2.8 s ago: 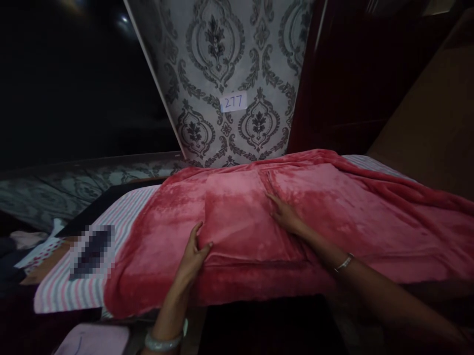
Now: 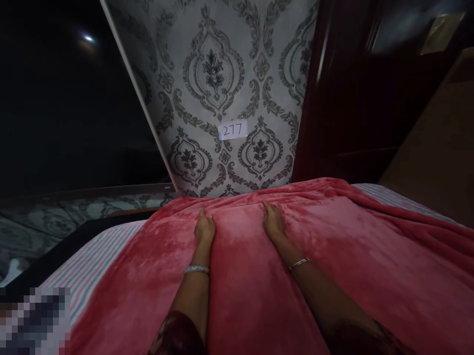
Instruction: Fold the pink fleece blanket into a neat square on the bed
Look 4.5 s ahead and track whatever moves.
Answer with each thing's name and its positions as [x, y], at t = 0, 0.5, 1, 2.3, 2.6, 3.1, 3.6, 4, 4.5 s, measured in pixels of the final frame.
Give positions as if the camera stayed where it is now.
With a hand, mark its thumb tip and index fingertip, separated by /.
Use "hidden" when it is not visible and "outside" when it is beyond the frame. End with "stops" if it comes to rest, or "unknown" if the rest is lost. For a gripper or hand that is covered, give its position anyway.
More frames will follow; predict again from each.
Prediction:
right hand: [267, 214]/[264, 202] [266, 230]/[268, 207] [280, 241]/[272, 223] [295, 280]/[287, 256] [292, 278]/[284, 252] [298, 286]/[288, 255] [300, 300]/[287, 278] [260, 324]/[261, 279] [335, 306]/[327, 266]

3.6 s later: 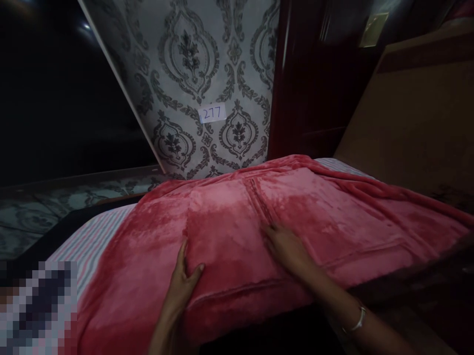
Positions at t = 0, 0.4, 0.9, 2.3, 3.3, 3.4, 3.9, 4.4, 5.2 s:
left hand: [202, 259]/[185, 238] [204, 259]/[183, 237] [199, 242]/[192, 231] [267, 191]/[261, 181] [268, 191]/[263, 179] [268, 191]/[265, 180] [265, 188]/[262, 180] [261, 185]/[260, 181] [268, 189]/[264, 181]
right hand: [266, 236]/[259, 226] [239, 256]/[240, 231] [289, 236]/[286, 214] [295, 209]/[288, 200] [309, 167]/[309, 168] [310, 168]/[309, 170] [333, 188]/[334, 192] [345, 196]/[347, 201] [364, 213]/[369, 216]

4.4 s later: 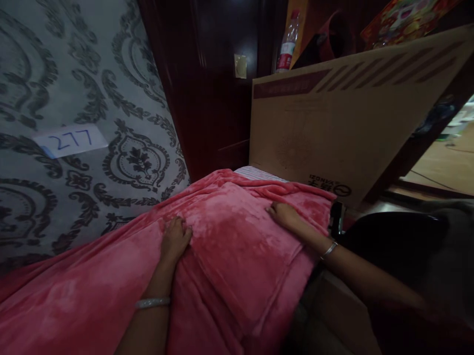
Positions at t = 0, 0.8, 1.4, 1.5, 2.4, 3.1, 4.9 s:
left hand: [188, 225]/[187, 220] [198, 229]/[192, 217] [201, 231]/[194, 218] [201, 232]/[194, 219] [200, 293]/[188, 264] [126, 319]/[125, 288] outside/[50, 341]
right hand: [267, 208]/[270, 211] [283, 221]/[287, 221] [243, 298]/[229, 270] [242, 299]/[228, 270] [228, 321]/[217, 290] outside/[170, 327] [136, 286]/[141, 263]

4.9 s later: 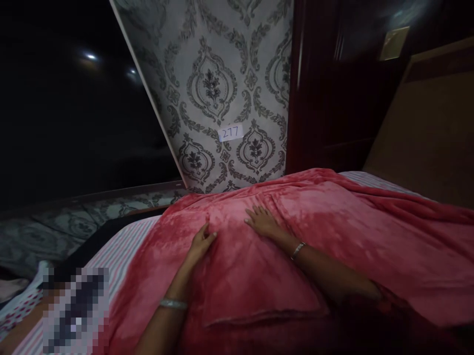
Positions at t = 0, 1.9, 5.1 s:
small pink fleece blanket: [290, 247] [290, 247] [339, 213]
left hand: [219, 230]/[211, 222] [224, 309]/[208, 265] [267, 142]/[260, 131]

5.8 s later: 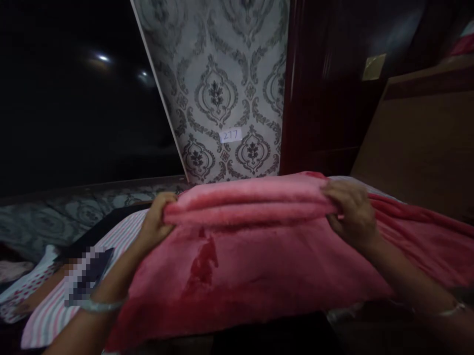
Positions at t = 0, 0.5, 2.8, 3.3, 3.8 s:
small pink fleece blanket: [250, 199] [250, 238] [245, 235] stops
left hand: [179, 220]/[177, 206] [191, 256]/[189, 256] [205, 200]/[203, 203] [201, 207]/[200, 210] unknown
right hand: [325, 208]/[316, 193] [319, 250]/[312, 244] [276, 201]/[279, 203] [284, 205]/[287, 205] [301, 247]/[301, 241]

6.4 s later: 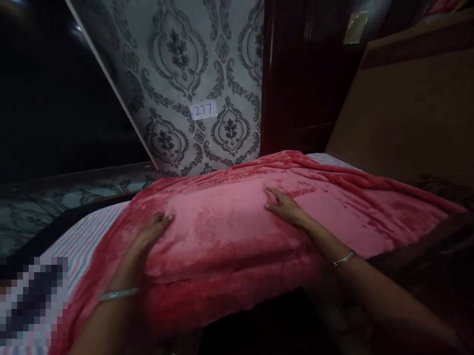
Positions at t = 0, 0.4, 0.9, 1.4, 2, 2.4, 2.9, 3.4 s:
right hand: [267, 206]/[265, 191] [267, 199]/[264, 186] [232, 202]/[232, 190] [232, 201]/[232, 190] [250, 197]/[251, 187] [247, 195]/[248, 186] [219, 205]/[214, 194] [219, 205]/[215, 195]

